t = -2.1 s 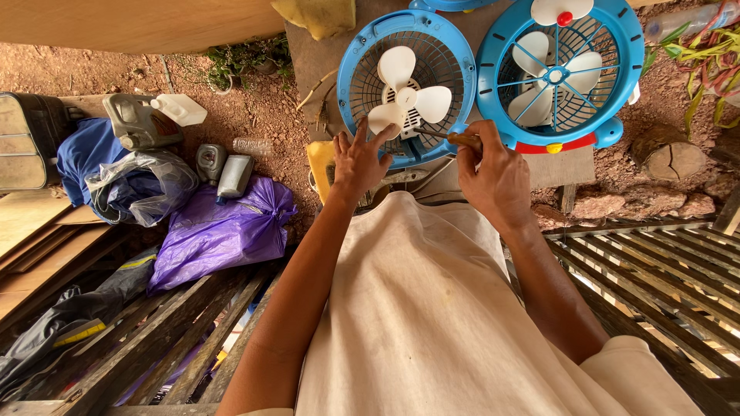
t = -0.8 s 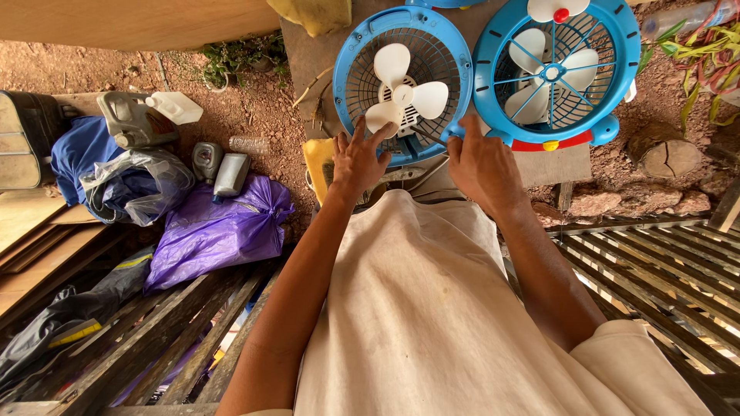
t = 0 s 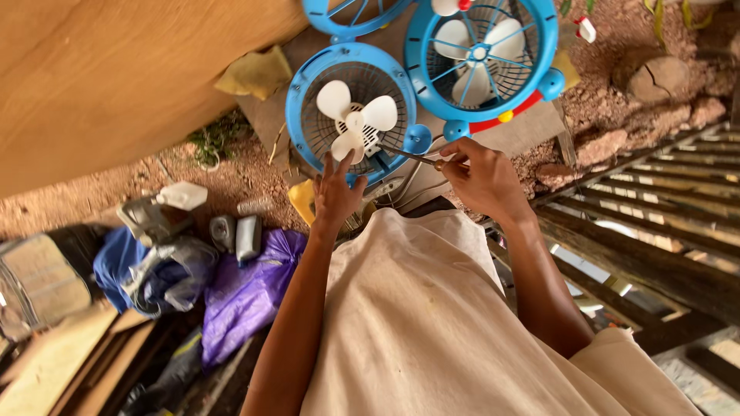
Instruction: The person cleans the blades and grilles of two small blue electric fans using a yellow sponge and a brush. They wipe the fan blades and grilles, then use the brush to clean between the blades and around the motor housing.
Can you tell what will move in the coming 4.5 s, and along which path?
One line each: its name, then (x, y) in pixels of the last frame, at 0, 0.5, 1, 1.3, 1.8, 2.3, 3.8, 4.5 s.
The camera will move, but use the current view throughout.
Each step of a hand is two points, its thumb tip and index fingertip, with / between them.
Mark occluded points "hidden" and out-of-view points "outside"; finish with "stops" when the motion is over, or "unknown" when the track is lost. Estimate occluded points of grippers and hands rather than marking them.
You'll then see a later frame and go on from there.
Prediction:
long screwdriver with brown handle: (430, 162) (412, 159) (377, 147) (379, 143) (380, 143) (319, 145) (305, 158) (296, 162)
left hand: (364, 177)/(351, 148) (411, 159)/(419, 172) (374, 151)/(380, 162) (376, 148)/(382, 159) (377, 148)/(383, 161) (320, 151)/(331, 158) (307, 166)/(317, 167) (300, 167)/(313, 167)
right hand: (449, 162)/(445, 152) (422, 198)/(427, 180) (490, 72)/(495, 41) (495, 59)/(503, 21) (492, 54)/(517, 29) (401, 135)/(392, 114) (352, 125)/(350, 100) (356, 94)/(387, 113)

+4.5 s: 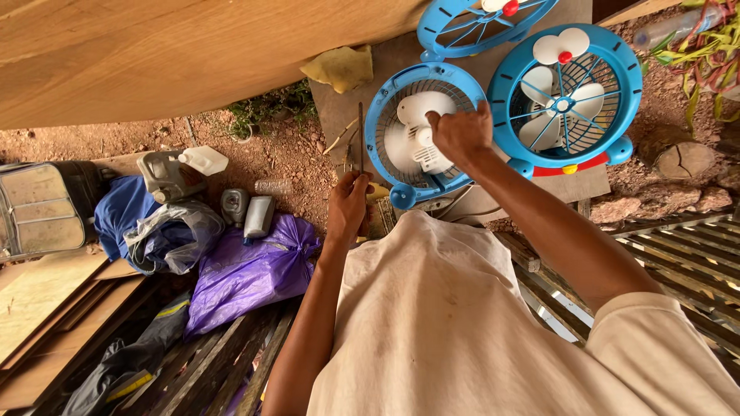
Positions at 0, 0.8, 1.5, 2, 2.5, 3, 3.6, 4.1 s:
long screwdriver with brown handle: (360, 169) (373, 161) (378, 159) stops
left hand: (364, 175)/(373, 177) (371, 168)/(382, 169) (375, 169)/(386, 170) (377, 168)/(387, 170) (379, 170)/(389, 172) (380, 170)/(389, 173) (382, 170)/(390, 172) (384, 161)/(393, 158)
right hand: (432, 118)/(455, 143) (418, 156)/(429, 132) (424, 143)/(429, 131) (419, 155)/(426, 126) (430, 121)/(450, 148) (420, 154)/(425, 130) (424, 127)/(440, 144) (431, 181)/(425, 148)

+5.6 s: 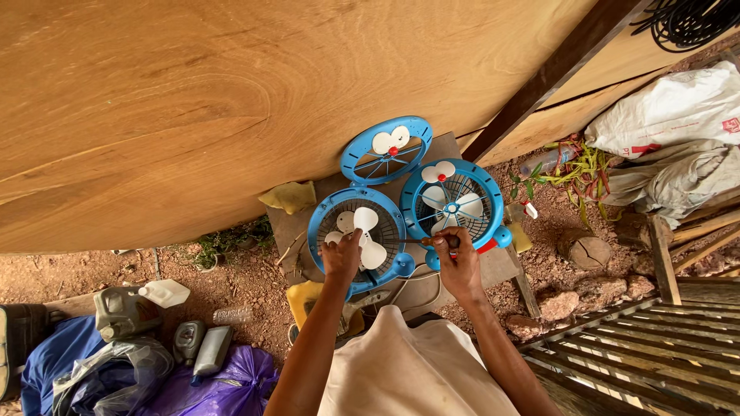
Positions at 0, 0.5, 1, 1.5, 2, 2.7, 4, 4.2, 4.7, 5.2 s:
long screwdriver with brown handle: (425, 242) (428, 240) (413, 234) (407, 232) (418, 241) (389, 262) (384, 262) (382, 264) stops
left hand: (357, 249)/(355, 235) (360, 246)/(357, 238) (361, 248)/(358, 239) (364, 250)/(360, 237) (353, 255)/(357, 239) (356, 265)/(358, 242) stops
right hand: (436, 237)/(440, 235) (442, 234)/(445, 232) (420, 231)/(424, 226) (414, 231)/(418, 227) (434, 231)/(438, 230) (392, 264)/(400, 257) (388, 267)/(392, 253) (383, 264)/(397, 261) (383, 270)/(390, 270) (384, 269)/(392, 272)

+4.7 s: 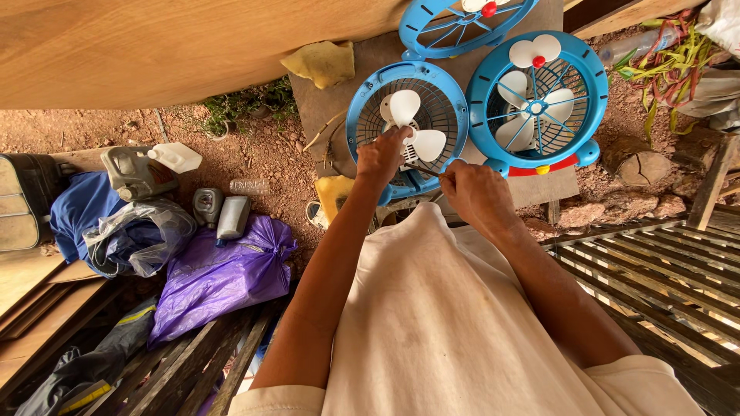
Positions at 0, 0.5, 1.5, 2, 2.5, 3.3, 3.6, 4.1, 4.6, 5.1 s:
white three-blade fan propeller: (408, 133) (407, 133) (407, 134) (407, 135) (407, 135) (406, 135) (407, 135) (405, 135) (403, 136) (388, 127)
long screwdriver with brown handle: (438, 174) (440, 176) (432, 181) (432, 178) (433, 175) (433, 176) (471, 147) (471, 163) (343, 147) (314, 174)
left hand: (401, 159)/(408, 136) (402, 160)/(408, 136) (402, 161)/(408, 136) (400, 163)/(408, 138) (401, 162)/(409, 137) (401, 160)/(408, 137) (397, 159)/(407, 137) (362, 137)/(358, 134) (346, 155)/(359, 169) (323, 181)/(335, 199)
right hand: (444, 178)/(452, 178) (445, 177)/(453, 181) (439, 183)/(451, 190) (439, 178)/(447, 184) (442, 179)/(456, 182) (438, 176)/(456, 185) (489, 149)/(494, 159) (492, 165)/(493, 169) (407, 166)/(412, 147) (396, 130)/(387, 126)

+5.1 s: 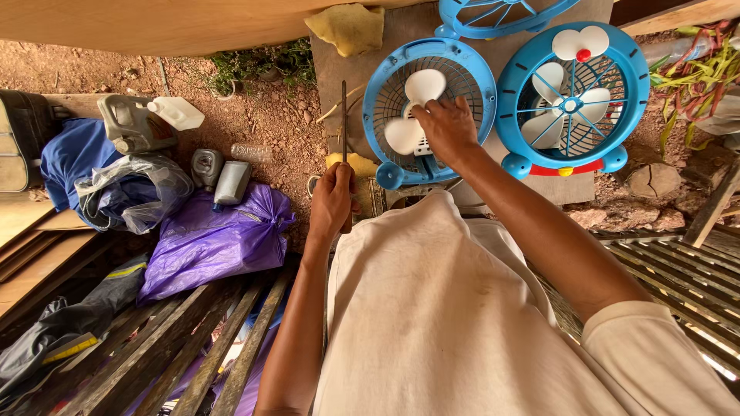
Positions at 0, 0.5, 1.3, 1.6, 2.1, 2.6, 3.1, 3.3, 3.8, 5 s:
white three-blade fan propeller: (417, 113) (437, 123) (437, 123) (437, 123) (437, 123) (437, 123) (437, 123) (437, 123) (437, 123) (432, 126)
long screwdriver with brown handle: (345, 156) (350, 149) (460, 151) (524, 172) (503, 209) (511, 189) (500, 183) stops
wide wooden paintbrush: (370, 199) (370, 199) (370, 199) (370, 199) (370, 199) (387, 203) (352, 214) (388, 203) (529, 167) (457, 125)
left hand: (344, 163)/(355, 183) (351, 160)/(366, 168) (457, 156)/(463, 157) (419, 171)/(412, 165) (369, 210)/(347, 203) (363, 212)/(357, 209) (312, 229)/(310, 229) (341, 215)/(344, 217) (421, 191)/(415, 184) (440, 139)/(429, 123)
right hand: (426, 118)/(417, 112) (490, 126)/(498, 139) (459, 202)/(469, 152) (564, 166)/(541, 167) (534, 200)/(513, 207) (509, 181)/(501, 191) (484, 196)/(483, 207) (424, 239)/(418, 229) (521, 173)/(532, 154) (458, 144)/(448, 118)

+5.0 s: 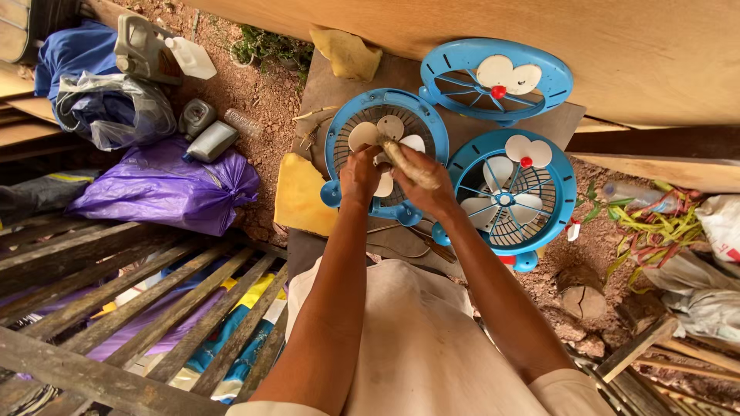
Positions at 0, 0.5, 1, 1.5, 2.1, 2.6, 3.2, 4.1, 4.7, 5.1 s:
white three-blade fan propeller: (385, 153) (381, 147) (385, 139) (382, 141) (376, 140) (379, 140) (383, 146) (376, 139) (379, 127) (379, 127)
wide wooden paintbrush: (405, 161) (407, 142) (435, 138) (388, 100) (380, 110) (378, 102) (401, 111) (393, 117) (351, 126) (356, 150)
left hand: (387, 167)/(385, 149) (387, 158)/(387, 140) (386, 155)/(388, 138) (389, 156)/(382, 142) (389, 153)/(382, 140) (382, 159)/(389, 142) (379, 159)/(397, 148) (376, 152)/(393, 148) (332, 116)/(343, 104) (333, 124)/(343, 100)
right hand: (392, 173)/(393, 147) (396, 151)/(405, 136) (420, 138)/(426, 122) (381, 110)/(379, 88) (375, 118)/(378, 106) (373, 115)/(376, 97) (395, 120)/(399, 104) (385, 128)/(390, 109) (342, 127)/(351, 104) (345, 153)/(347, 135)

